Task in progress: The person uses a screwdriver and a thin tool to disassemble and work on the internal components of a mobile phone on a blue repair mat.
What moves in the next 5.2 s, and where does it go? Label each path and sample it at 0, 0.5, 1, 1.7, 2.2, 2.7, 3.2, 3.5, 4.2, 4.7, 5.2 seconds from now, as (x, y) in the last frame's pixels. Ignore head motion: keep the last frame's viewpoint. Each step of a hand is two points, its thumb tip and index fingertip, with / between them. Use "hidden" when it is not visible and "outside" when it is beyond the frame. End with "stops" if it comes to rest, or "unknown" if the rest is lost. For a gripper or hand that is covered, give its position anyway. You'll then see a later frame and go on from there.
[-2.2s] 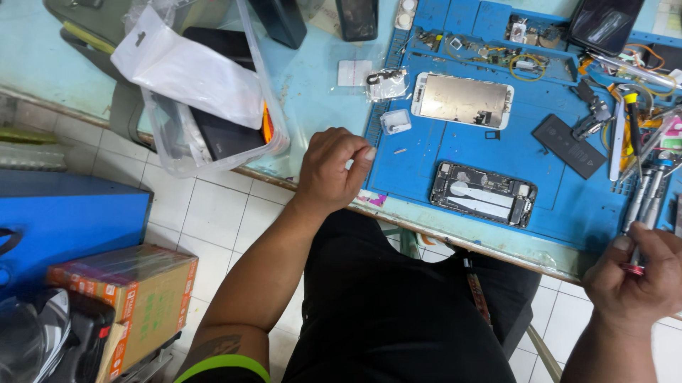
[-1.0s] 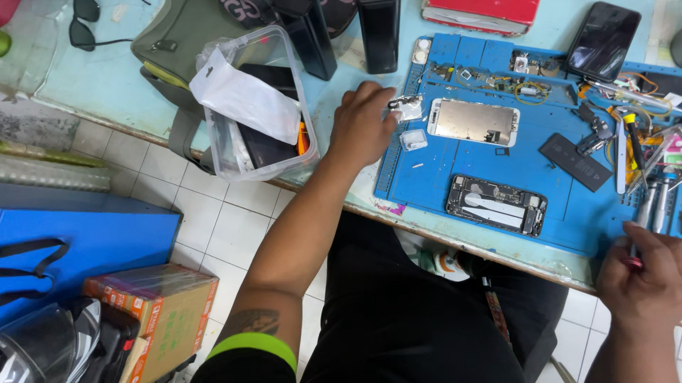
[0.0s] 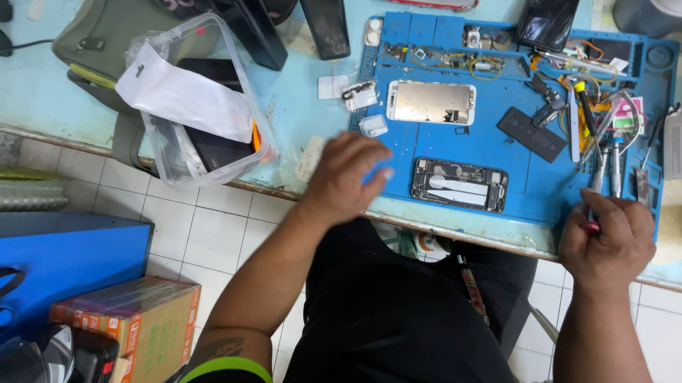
silver precision screwdriver with red cap: (591, 214) (592, 219) (595, 220) (593, 226) (588, 229) (587, 230) (581, 222) (586, 228) (614, 218) (604, 221) (591, 220)
left hand: (390, 172)/(388, 155) (405, 187)/(408, 186) (410, 137)/(416, 136) (428, 131)/(427, 130) (488, 97)/(491, 96) (469, 109)/(473, 113) (497, 148)/(498, 156) (490, 145)/(496, 149) (390, 204)/(382, 177) (390, 201)/(380, 176) (386, 196)/(378, 174)
right hand: (591, 221)/(585, 207) (591, 225)/(587, 211) (594, 226)/(591, 214) (589, 229)/(587, 219) (584, 224)/(581, 217) (583, 227)/(582, 219) (574, 228)/(578, 223) (580, 226)/(583, 224) (606, 222)/(617, 216) (599, 224)/(642, 222) (590, 222)/(646, 225)

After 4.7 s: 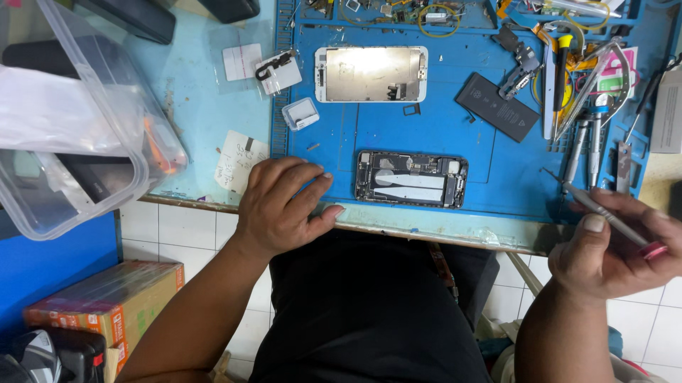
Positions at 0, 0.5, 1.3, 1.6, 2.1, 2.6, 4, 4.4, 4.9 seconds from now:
silver precision screwdriver with red cap: (605, 214) (589, 210) (572, 208) (574, 205) (570, 213) (560, 219) (562, 214) (571, 211) (571, 206)
left hand: (342, 208)/(327, 180) (339, 200)/(325, 176) (338, 194)/(324, 171) (346, 195)/(340, 175) (447, 180)/(468, 156) (445, 186)/(455, 179) (453, 186)/(453, 169) (454, 182)/(454, 167) (449, 176)/(458, 163)
right hand: (598, 218)/(653, 216) (587, 214)/(658, 220) (568, 216)/(639, 210) (556, 209)/(633, 207) (550, 221)/(638, 215) (547, 228)/(612, 216) (550, 220)/(627, 216) (560, 215)/(637, 213) (559, 208)/(632, 204)

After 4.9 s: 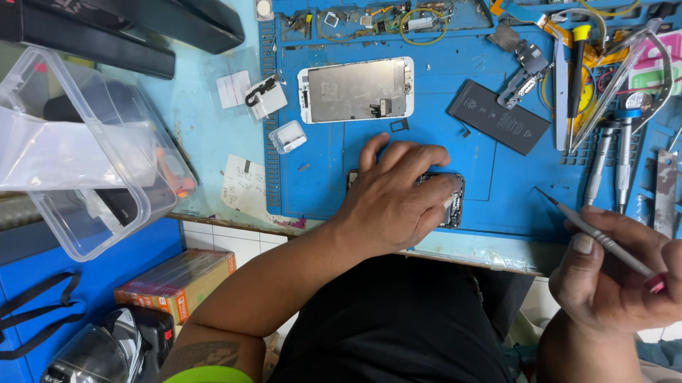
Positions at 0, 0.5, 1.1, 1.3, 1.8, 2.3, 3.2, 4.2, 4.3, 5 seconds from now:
silver precision screwdriver with red cap: (599, 237) (602, 235) (594, 217) (561, 185) (538, 156) (543, 151) (571, 179) (541, 198) (541, 197) (535, 233)
left hand: (446, 201)/(454, 188) (442, 205)/(456, 192) (437, 202)/(450, 190) (433, 202)/(446, 190) (429, 203)/(440, 189) (429, 200)/(440, 189) (436, 199)/(445, 188) (442, 201)/(443, 191) (443, 202)/(443, 193) (437, 202)/(438, 199)
right hand: (587, 237)/(678, 246) (590, 238)/outside (571, 221)/(671, 224) (541, 197)/(630, 188) (529, 160)/(592, 162) (535, 160)/(600, 153) (559, 185)/(637, 169) (533, 204)/(607, 183) (534, 203)/(608, 181) (530, 231)/(599, 221)

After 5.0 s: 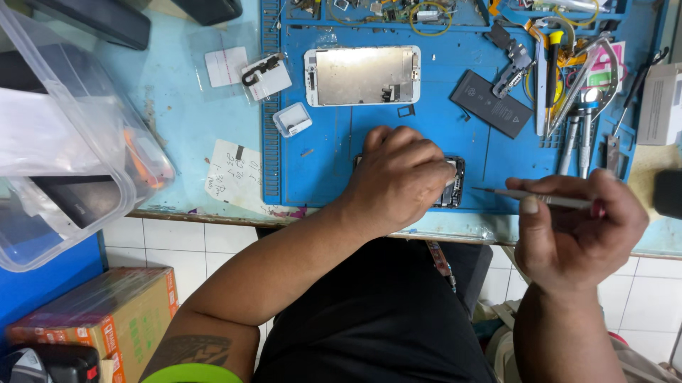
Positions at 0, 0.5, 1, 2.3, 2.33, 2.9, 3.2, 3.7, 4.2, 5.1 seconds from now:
silver precision screwdriver with red cap: (538, 199) (517, 207) (486, 197) (509, 190) (508, 192) (521, 187) (542, 178) (524, 176) (530, 183) (527, 177)
left hand: (447, 180)/(449, 177) (446, 179)/(448, 180) (442, 182)/(442, 185) (444, 180)/(447, 181) (444, 180)/(447, 181) (443, 178)/(447, 182) (445, 180)/(452, 177) (441, 177)/(454, 168) stops
right hand: (529, 199)/(595, 181) (498, 203)/(546, 180) (476, 200)/(486, 169) (486, 193)/(542, 155) (486, 194)/(541, 157) (505, 195)/(581, 162) (523, 188)/(615, 167) (505, 183)/(598, 164) (506, 190)/(605, 173) (508, 190)/(597, 155)

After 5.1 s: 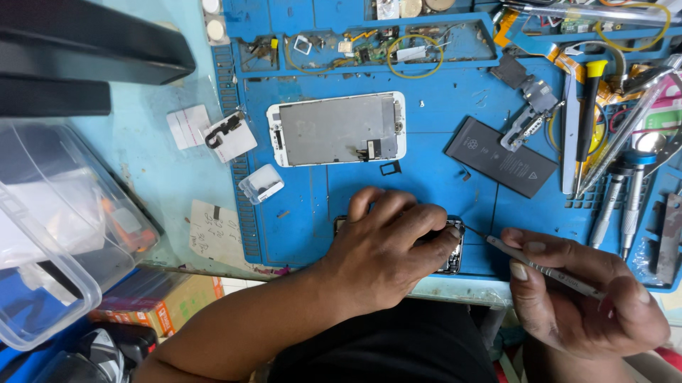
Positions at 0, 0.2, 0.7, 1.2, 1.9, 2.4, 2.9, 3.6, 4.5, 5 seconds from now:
silver precision screwdriver with red cap: (541, 268) (534, 265) (552, 255) (552, 234) (550, 234) (550, 234) (554, 235) (555, 237) (545, 251) (466, 270)
left hand: (437, 255)/(455, 240) (432, 252)/(451, 242) (433, 250)/(450, 243) (439, 254)/(449, 250) (435, 253)/(445, 252) (435, 255)/(444, 252) (432, 256)/(441, 253) (432, 255)/(438, 253) (433, 254)/(438, 256) (433, 259)/(439, 260)
right hand: (521, 267)/(634, 277) (520, 265)/(627, 280) (539, 255)/(634, 259) (543, 237)/(613, 232) (541, 235)/(614, 231) (542, 236)/(611, 233) (545, 237)/(615, 236) (551, 239)/(620, 240) (531, 254)/(595, 259) (464, 276)/(466, 265)

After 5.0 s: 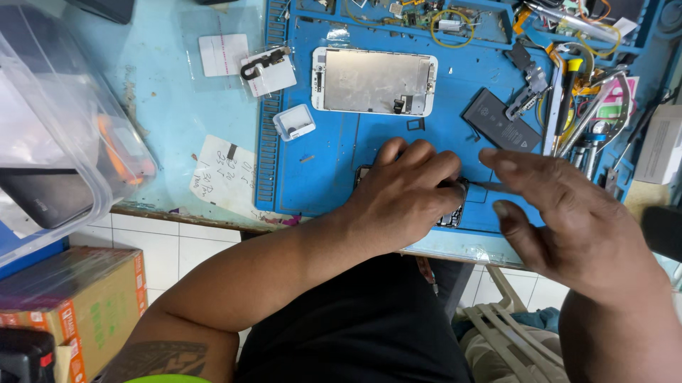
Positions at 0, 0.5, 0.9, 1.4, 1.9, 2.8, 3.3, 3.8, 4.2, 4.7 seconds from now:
silver precision screwdriver with red cap: (499, 188) (487, 198) (506, 197) (511, 194) (501, 202) (495, 203) (511, 200) (514, 198) (523, 219) (527, 206)
left hand: (449, 202)/(453, 205) (448, 205)/(454, 208) (449, 202)/(458, 207) (450, 203)/(461, 207) (450, 201)/(461, 206) (454, 202)/(461, 206) (455, 203)/(463, 207) (455, 207)/(469, 206) (471, 208)/(477, 195) (471, 207)/(475, 194)
right hand: (489, 202)/(508, 175) (502, 208)/(513, 193) (499, 199)/(509, 162) (503, 197)/(516, 158) (506, 200)/(509, 168) (500, 196)/(505, 166) (503, 202)/(515, 164) (518, 190)/(537, 172) (519, 216)/(524, 186) (515, 207)/(534, 176)

